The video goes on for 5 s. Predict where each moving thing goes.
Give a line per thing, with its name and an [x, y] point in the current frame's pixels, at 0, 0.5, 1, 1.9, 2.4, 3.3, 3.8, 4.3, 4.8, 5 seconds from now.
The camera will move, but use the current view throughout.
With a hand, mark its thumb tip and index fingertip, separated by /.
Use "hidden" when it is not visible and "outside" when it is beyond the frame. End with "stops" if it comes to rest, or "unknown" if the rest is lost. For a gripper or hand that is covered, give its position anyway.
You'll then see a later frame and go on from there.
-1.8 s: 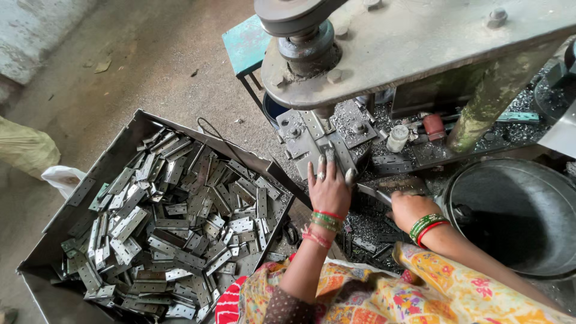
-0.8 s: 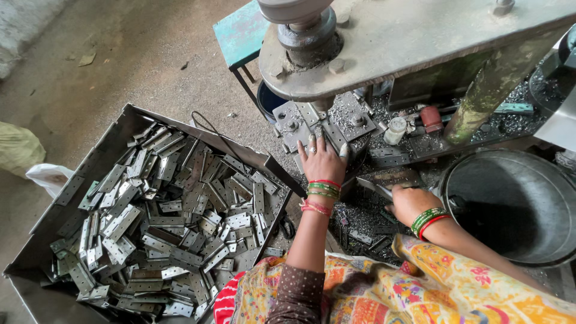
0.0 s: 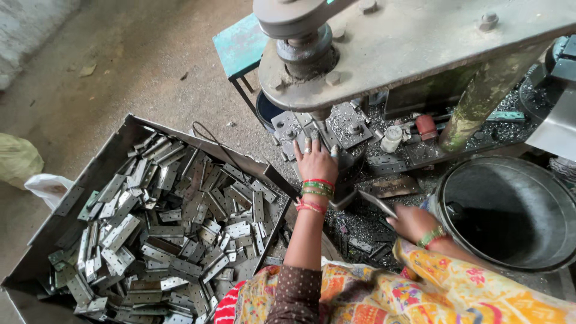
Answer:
metal lever handle: [379, 203] [375, 196] [375, 195] [370, 188] [370, 188] [370, 191] [373, 192] [374, 195] [382, 200] [382, 201]
steel hinge: [319, 134] [313, 124] [310, 122] [343, 164] [314, 146] [321, 134] [317, 131] [314, 126] [307, 122] [307, 122]
left hand: [336, 146]/[322, 147] [330, 145]/[321, 146] [323, 142]/[318, 141] [343, 169]/[337, 164] [326, 168]/[309, 155] [337, 153]/[327, 157] [330, 150]/[324, 151] [330, 151]/[324, 152] [297, 166]/[291, 156] [239, 204]/[227, 196]
right hand: [386, 218]/[397, 214] [383, 213]/[395, 202] [386, 213]/[397, 205] [379, 192]/[395, 169] [379, 194]/[392, 174] [383, 217]/[395, 203] [384, 212]/[398, 203] [385, 214]/[398, 204] [393, 219]/[404, 211] [392, 219]/[407, 214]

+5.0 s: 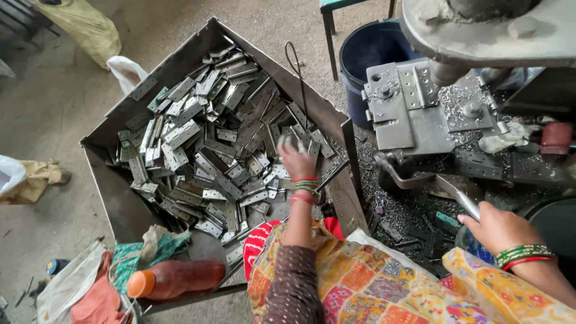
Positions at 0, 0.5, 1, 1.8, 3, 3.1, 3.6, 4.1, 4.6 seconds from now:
metal lever handle: [460, 198] [461, 193] [452, 188] [452, 195] [453, 207] [457, 192] [454, 200] [465, 180] [464, 186]
steel hinge: hidden [270, 137] [329, 127] [420, 110] [412, 97] [415, 82] [410, 81] [440, 144] [404, 121]
left hand: [299, 149]/[289, 137] [276, 144]/[264, 135] [320, 141]/[313, 118] [436, 137]/[420, 127] [421, 120]/[416, 116] [424, 120]/[416, 118] [421, 113]/[416, 113] [439, 172]/[442, 161] [412, 133]/[403, 106]
right hand: [464, 221]/[486, 222] [469, 216]/[487, 215] [462, 213]/[477, 211] [459, 218]/[474, 213] [460, 223]/[475, 223] [458, 220]/[475, 222] [456, 223]/[471, 221] [475, 192]/[500, 178] [474, 196]/[493, 181]

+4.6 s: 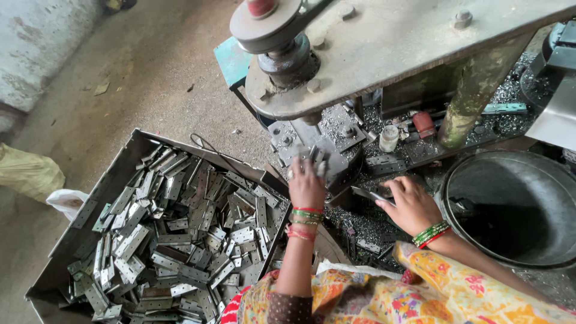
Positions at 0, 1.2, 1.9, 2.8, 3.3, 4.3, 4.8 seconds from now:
metal lever handle: [369, 194] [380, 206] [380, 205] [376, 198] [384, 199] [373, 198] [373, 200]
steel hinge: [315, 158] [315, 143] [315, 140] [306, 130] stops
steel hinge: hidden hidden hidden hidden hidden [246, 199] [307, 167]
left hand: [318, 167]/[302, 150] [330, 156]/[320, 152] [324, 161]/[320, 156] [321, 152]/[318, 150] [267, 201]/[258, 195] [250, 210]/[235, 199] [310, 183]/[299, 164]
right hand: [379, 200]/[386, 183] [388, 221]/[399, 208] [389, 223]/[400, 215] [387, 216]/[399, 210] [395, 216]/[409, 212] [384, 216]/[396, 209] [384, 217]/[397, 208]

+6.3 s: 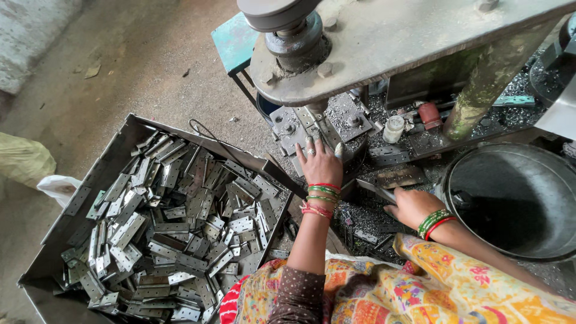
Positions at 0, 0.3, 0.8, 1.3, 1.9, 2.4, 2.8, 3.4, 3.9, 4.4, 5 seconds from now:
metal lever handle: [377, 191] [381, 197] [379, 191] [383, 201] [382, 197] [369, 186] [370, 186] [377, 191] [374, 185] [376, 190] [373, 184]
steel hinge: [323, 136] [321, 134] [318, 125] [314, 125] [309, 116] [342, 159] [318, 145] [326, 138] [325, 137] [322, 135] [315, 121]
left hand: [337, 154]/[327, 152] [339, 155]/[326, 156] [330, 147]/[324, 148] [323, 144]/[319, 142] [319, 140]/[319, 141] [348, 179]/[343, 172] [334, 160]/[324, 146] [342, 153]/[327, 152] [338, 155]/[328, 158] [339, 149]/[327, 156] [325, 142]/[320, 140]
right hand: [389, 210]/[401, 200] [390, 216]/[402, 211] [390, 213]/[403, 211] [391, 214]/[403, 209] [391, 217]/[403, 211] [380, 191]/[392, 176] [381, 192]/[391, 176] [385, 205]/[394, 189] [386, 208]/[399, 197] stops

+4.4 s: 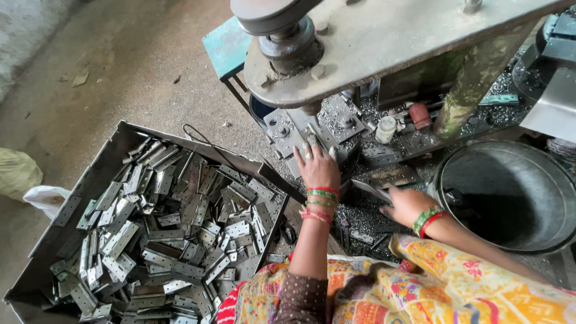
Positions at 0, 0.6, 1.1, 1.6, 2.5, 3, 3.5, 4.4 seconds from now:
metal lever handle: [372, 191] [369, 185] [372, 188] [386, 196] [379, 189] [372, 191] [373, 191] [381, 200]
steel hinge: [317, 138] [309, 125] [305, 122] stops
steel hinge: hidden hidden hidden hidden [230, 205] [239, 189] [305, 154] [319, 138]
left hand: [334, 151]/[323, 159] [320, 145]/[315, 143] [321, 152]/[318, 151] [286, 172]/[279, 167] [229, 217]/[219, 209] [229, 204]/[217, 194] [313, 182]/[299, 163] [335, 155]/[322, 153]
right hand: [384, 208]/[396, 201] [383, 206]/[396, 197] [384, 209]/[398, 201] [393, 213]/[406, 208] [389, 206]/[405, 201] [383, 209]/[397, 201] [384, 211]/[396, 199] [388, 215]/[399, 208]

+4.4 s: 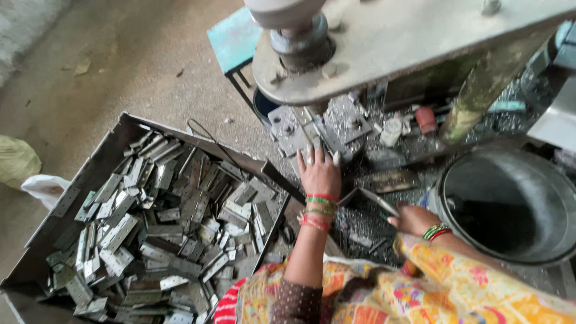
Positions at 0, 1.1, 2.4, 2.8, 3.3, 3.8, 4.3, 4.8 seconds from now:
metal lever handle: [381, 202] [377, 199] [376, 193] [372, 188] [374, 190] [380, 206] [379, 200] [377, 196]
steel hinge: [321, 138] [312, 125] [329, 147] [328, 161] [313, 150] [325, 144] [320, 134] [316, 128]
left hand: [336, 156]/[324, 152] [326, 148]/[321, 148] [339, 177]/[338, 165] [331, 170]/[328, 162] [323, 171]/[310, 160] [337, 158]/[322, 150] [332, 151]/[326, 153] [325, 148]/[323, 149]
right hand: [387, 217]/[398, 209] [386, 215]/[402, 209] [383, 203]/[397, 193] [382, 193]/[394, 177] [383, 197]/[392, 181] [391, 224]/[399, 213] [389, 216]/[396, 200] [388, 215]/[400, 207]

